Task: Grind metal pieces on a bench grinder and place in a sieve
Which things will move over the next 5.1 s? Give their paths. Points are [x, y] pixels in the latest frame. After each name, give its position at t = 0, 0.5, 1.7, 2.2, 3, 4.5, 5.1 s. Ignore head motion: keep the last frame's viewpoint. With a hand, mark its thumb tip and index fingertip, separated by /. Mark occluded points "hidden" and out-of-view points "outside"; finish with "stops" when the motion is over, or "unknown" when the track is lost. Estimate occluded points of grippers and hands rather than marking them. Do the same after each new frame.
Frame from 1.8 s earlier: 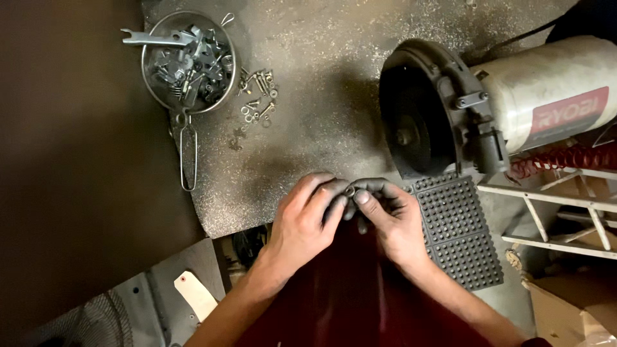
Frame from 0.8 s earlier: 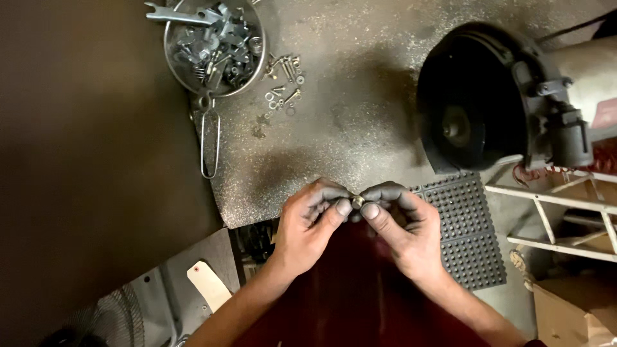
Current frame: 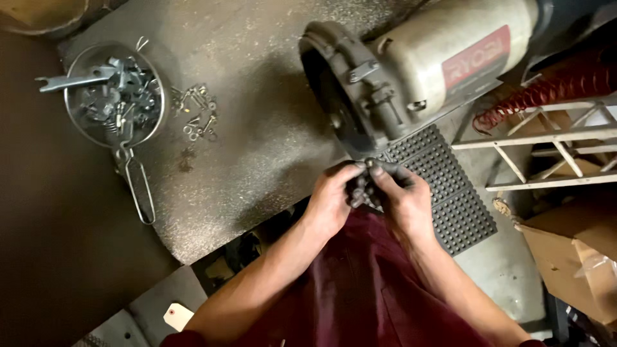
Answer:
small round metal cap nut: [367, 165] [370, 158] [355, 180] [244, 182] hidden hidden hidden
thin metal bolt: [210, 122] [210, 122] [210, 122] [210, 122] [210, 122] [322, 168] [358, 156]
left hand: [367, 163]/[362, 170] [367, 161]/[362, 167] [349, 186]/[351, 190] [240, 190]/[242, 186] [156, 178]/[158, 168] [323, 177]/[320, 174] [369, 164]/[366, 165]
right hand: [367, 167]/[363, 170] [372, 158]/[370, 163] [364, 184]/[360, 181] [250, 192]/[250, 193] [206, 144]/[214, 141] [321, 181]/[330, 184] [376, 172]/[380, 172]

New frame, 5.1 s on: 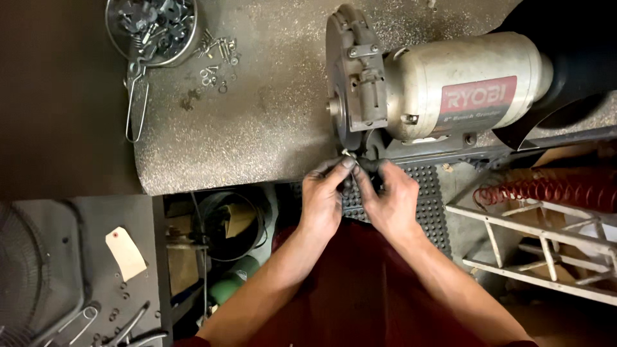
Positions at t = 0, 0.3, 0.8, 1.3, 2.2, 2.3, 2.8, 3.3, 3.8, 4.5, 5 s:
left hand: [353, 158]/[350, 160] [355, 156]/[350, 159] [354, 155]/[350, 157] [357, 152]/[354, 157] [356, 154]/[353, 159] [358, 154]/[354, 158] [358, 154]/[356, 158] [346, 158]/[345, 163] [350, 155]/[351, 159] [345, 149]/[348, 155] [353, 148]/[354, 156]
right hand: [355, 167]/[359, 168] [357, 166]/[359, 169] [360, 166]/[357, 172] [363, 163]/[356, 170] [363, 169]/[365, 170] [361, 167]/[363, 169] [366, 166]/[366, 168] [366, 159]/[370, 164] [376, 147]/[371, 165] [370, 153]/[364, 170] [369, 154]/[364, 170]

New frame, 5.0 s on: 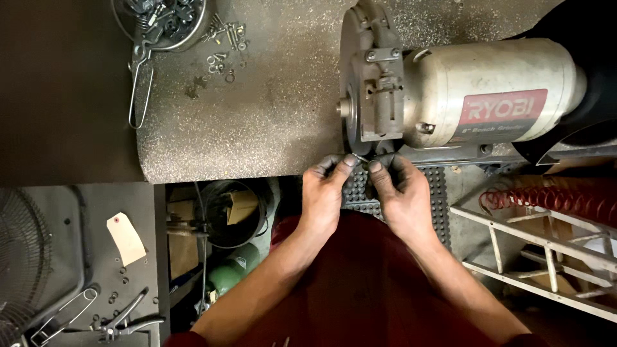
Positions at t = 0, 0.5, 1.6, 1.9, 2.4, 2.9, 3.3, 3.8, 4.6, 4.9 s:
left hand: [358, 155]/[359, 163] [355, 157]/[356, 165] [344, 160]/[356, 176] [347, 156]/[357, 176] [349, 152]/[360, 174] [350, 147]/[361, 168] [348, 153]/[357, 173] [347, 153]/[358, 172] [362, 165]/[360, 166] [361, 162]/[360, 167]
right hand: [374, 163]/[368, 179] [370, 165]/[369, 170] [373, 165]/[373, 185] [376, 159]/[371, 181] [373, 157]/[367, 172] [371, 157]/[366, 169] [370, 161]/[366, 169] [366, 163]/[365, 166] [369, 170]/[372, 165] [371, 166]/[374, 165]

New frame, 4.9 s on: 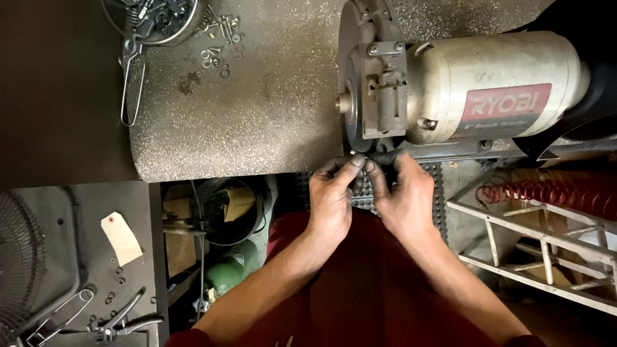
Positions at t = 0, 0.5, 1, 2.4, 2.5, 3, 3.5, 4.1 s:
thin metal bolt: [357, 154] [360, 156] [361, 155] [355, 155] [356, 156] [362, 158] [363, 164] [293, 159]
left hand: [363, 159]/[360, 164] [363, 161]/[359, 159] [364, 160]/[360, 159] [360, 158]/[353, 157] [359, 159]/[354, 158] [362, 166]/[357, 158] [361, 174]/[355, 163] [281, 156]/[277, 145]
right hand: [372, 163]/[376, 162] [360, 167]/[365, 170] [364, 165]/[366, 170] [365, 167]/[372, 166] [363, 166]/[371, 168] [363, 167]/[372, 171] [360, 175]/[369, 171] [296, 156]/[297, 160]

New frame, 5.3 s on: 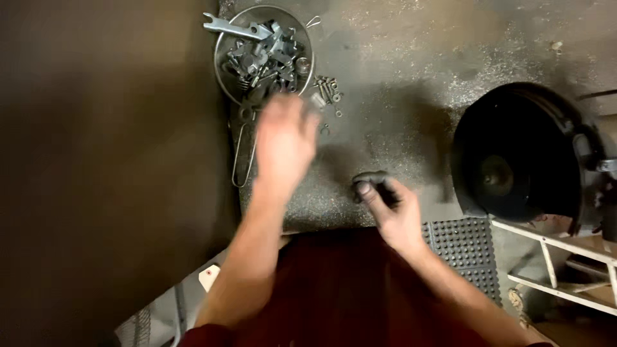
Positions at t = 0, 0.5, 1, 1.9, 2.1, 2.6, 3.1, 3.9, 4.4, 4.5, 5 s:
metal sieve of parts: [264, 56] [261, 59] [261, 48] [260, 41] [258, 36] [259, 42] [263, 53] [264, 59] stops
pile of small screws and washers: [325, 96] [325, 96] [312, 107] [314, 108] [312, 109] [318, 109] [312, 122] [325, 123] stops
flat metal washer: hidden hidden hidden hidden hidden hidden hidden hidden hidden [341, 135] [409, 201]
left hand: [315, 115]/[305, 106] [289, 122]/[277, 111] [276, 97]/[266, 89] [269, 84]/[261, 76] [266, 80]/[259, 72] [271, 90]/[262, 79] [277, 110]/[273, 102] [302, 139]/[301, 133] [317, 133]/[316, 130] [330, 150]/[330, 145] [401, 210]/[405, 198]
right hand: [360, 185]/[357, 183] [356, 174]/[360, 178] [297, 108]/[308, 85] [281, 106]/[291, 98] [285, 115]/[293, 108] [289, 143]/[288, 134] [330, 118]/[329, 114] [355, 150]/[360, 151] [356, 161]/[361, 161] [357, 158]/[360, 157] [410, 210]/[413, 205]

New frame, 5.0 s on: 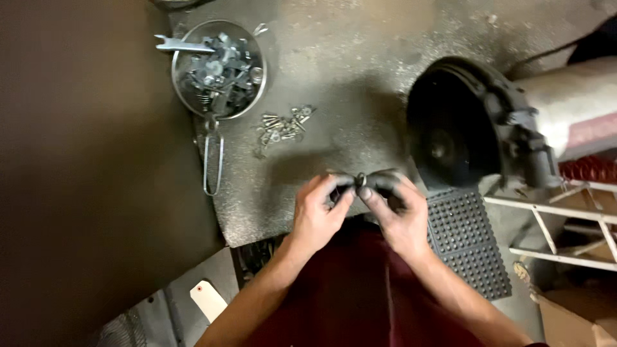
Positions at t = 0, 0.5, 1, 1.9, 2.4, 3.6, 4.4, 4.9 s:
flat metal washer: [361, 180] [464, 202] [474, 197] [447, 189] [464, 201] [462, 192] [472, 192] [457, 196]
left hand: [357, 190]/[357, 178] [451, 208]/[460, 201] [462, 205]/[463, 201] [453, 195]/[451, 197] [464, 208]/[463, 212] [457, 191]/[457, 195] [453, 197]/[454, 202] [451, 197]/[452, 206]
right hand: [361, 188]/[364, 183] [465, 213]/[468, 210] [477, 206]/[481, 201] [477, 194]/[470, 196] [462, 199]/[455, 199] [475, 192]/[466, 194] [472, 191]/[470, 198] [465, 197]/[461, 205]

